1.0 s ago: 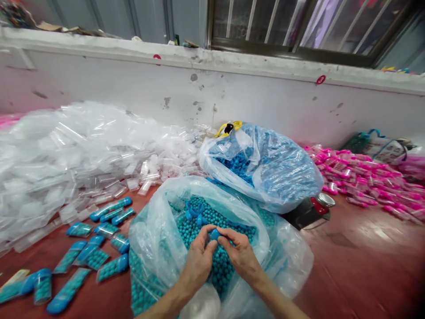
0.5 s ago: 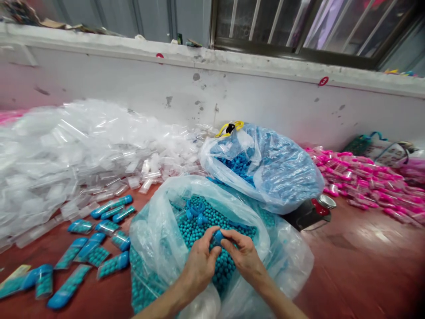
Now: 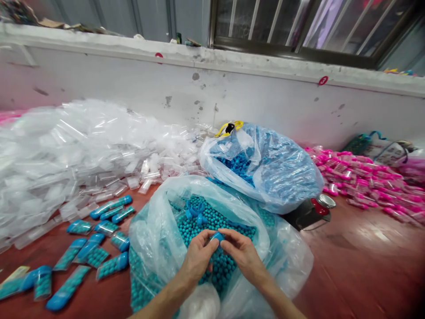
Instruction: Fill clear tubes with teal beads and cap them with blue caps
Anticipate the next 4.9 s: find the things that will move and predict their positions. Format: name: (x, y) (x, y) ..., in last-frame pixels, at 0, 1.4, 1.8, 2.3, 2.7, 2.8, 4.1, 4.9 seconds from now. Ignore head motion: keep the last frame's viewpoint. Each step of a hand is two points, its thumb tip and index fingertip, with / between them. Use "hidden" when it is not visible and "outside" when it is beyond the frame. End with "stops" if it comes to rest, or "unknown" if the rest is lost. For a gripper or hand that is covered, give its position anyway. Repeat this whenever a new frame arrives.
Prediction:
clear bead tube with blue cap: (216, 241) (212, 243) (212, 248) (216, 245) (213, 241) (214, 242) (96, 229) (96, 229)
left hand: (220, 238)/(221, 237) (217, 242)/(220, 242) (219, 250)/(217, 246) (220, 249)/(218, 249) (214, 233)/(215, 224) (217, 237)/(218, 227) (174, 215)/(178, 207) (208, 234)/(206, 226)
right hand: (221, 241)/(216, 231) (219, 238)/(214, 237) (218, 245)/(217, 241) (221, 246)/(214, 243) (206, 270)/(215, 225) (206, 265)/(215, 225) (193, 220)/(184, 212) (220, 227)/(214, 222)

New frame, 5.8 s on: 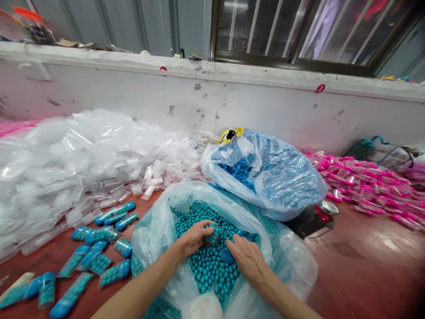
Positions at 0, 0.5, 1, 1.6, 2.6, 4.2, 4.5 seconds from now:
clear plastic tube: (211, 234) (209, 238) (207, 238) (214, 246) (213, 246) hidden (111, 241)
blue cap: (242, 234) (229, 230) (227, 233) (216, 234) (216, 240) hidden (113, 251)
left hand: (217, 230)/(217, 227) (216, 233)/(214, 228) (215, 237)/(213, 234) (217, 239)/(216, 232) (218, 243)/(217, 234) (128, 233)/(130, 222) (178, 215)/(181, 209)
right hand: (235, 247)/(231, 254) (227, 230)/(224, 226) (230, 239)/(222, 231) (222, 236)/(216, 235) (223, 237)/(220, 224) (234, 261)/(231, 257) (228, 259)/(224, 255)

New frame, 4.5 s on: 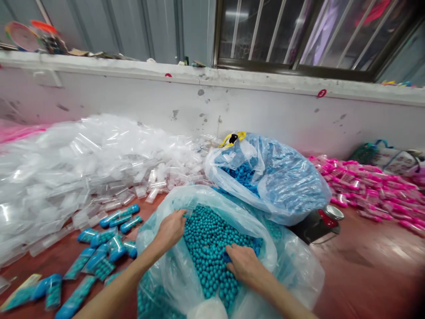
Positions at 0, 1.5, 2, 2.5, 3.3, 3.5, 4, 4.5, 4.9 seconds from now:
clear plastic tube: hidden hidden (202, 221) (202, 221) (227, 251) (218, 241) (207, 250) (206, 245) (209, 245)
blue cap: (227, 257) (227, 257) (227, 257) (227, 257) (227, 257) (227, 257) (227, 257) (224, 251) (231, 243)
left hand: (182, 218)/(185, 212) (227, 193)/(225, 190) (207, 203)/(208, 203) (206, 222)/(207, 225) (223, 260)/(235, 254) (221, 248)/(226, 243) (214, 246)/(213, 244) (204, 248)/(211, 238) (209, 259)/(212, 259)

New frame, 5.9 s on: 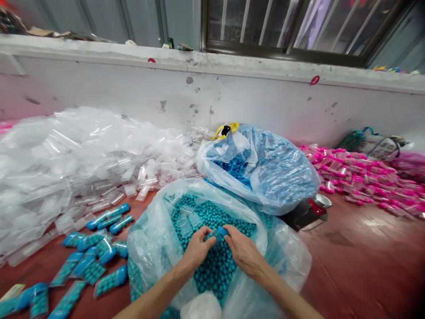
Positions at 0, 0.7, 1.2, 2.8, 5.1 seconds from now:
clear plastic tube: (212, 237) (214, 247) (211, 250) (209, 250) hidden
blue cap: (222, 232) (214, 235) (209, 241) (202, 241) hidden
left hand: (218, 240)/(214, 240) (218, 244)/(218, 233) (216, 241)/(214, 233) (214, 244)/(212, 230) (227, 209)/(227, 207)
right hand: (228, 236)/(222, 228) (224, 236)/(219, 242) (221, 242)/(213, 247) (204, 278)/(210, 229) (222, 210)/(218, 212)

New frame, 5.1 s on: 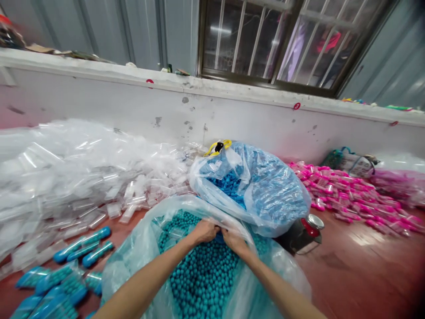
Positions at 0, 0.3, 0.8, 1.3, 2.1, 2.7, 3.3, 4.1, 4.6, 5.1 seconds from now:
clear plastic tube: hidden hidden hidden hidden (201, 271) (204, 277) (201, 280) stops
blue cap: (220, 236) (216, 247) (199, 264) (213, 259) (226, 268) (220, 245) (206, 265) (202, 270) (203, 269) (202, 265)
left hand: (220, 231)/(221, 229) (201, 238)/(209, 234) (177, 261)/(184, 253) (184, 249)/(190, 247) (212, 268)/(208, 270) (210, 266)/(206, 267) (206, 274)/(207, 262) (207, 271)/(205, 262) (207, 269)/(206, 262) (208, 273)/(206, 256)
right hand: (215, 232)/(211, 234) (224, 243)/(217, 238) (206, 266)/(206, 269) (216, 266)/(214, 265) (218, 258)/(215, 263) (222, 252)/(217, 247) (217, 267)/(213, 271) (210, 270)/(205, 279) (215, 263)/(213, 247) (194, 312)/(201, 253)

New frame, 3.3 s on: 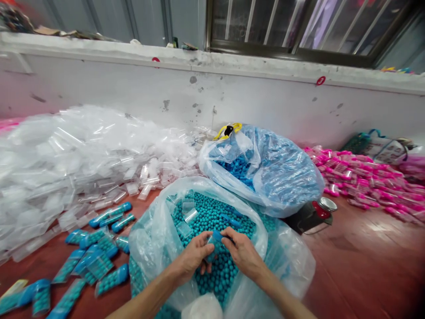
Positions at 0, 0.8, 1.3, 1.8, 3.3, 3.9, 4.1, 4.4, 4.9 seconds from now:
clear plastic tube: (212, 248) (210, 250) (210, 249) (212, 248) (118, 254) stops
clear plastic tube: (184, 229) (184, 229) (184, 229) (184, 229) (191, 224) (199, 219) (205, 227) (207, 228) (211, 230)
blue cap: (235, 224) (235, 224) (235, 224) (235, 224) hidden (231, 230) (232, 230) (228, 231) (222, 232)
left hand: (216, 244)/(216, 235) (217, 241)/(215, 234) (217, 239)/(216, 234) (218, 242)/(216, 229) (193, 230)/(197, 229) (208, 220)/(204, 220) (207, 228)/(208, 226) (194, 242)/(197, 245) (206, 247)/(210, 241)
right hand: (226, 239)/(222, 242) (220, 241)/(215, 247) (225, 235)/(222, 222) (206, 271)/(211, 227) (229, 226)/(229, 226) (234, 235)/(233, 235) (234, 235)/(231, 235) (242, 229)/(235, 229) (222, 236)/(218, 235)

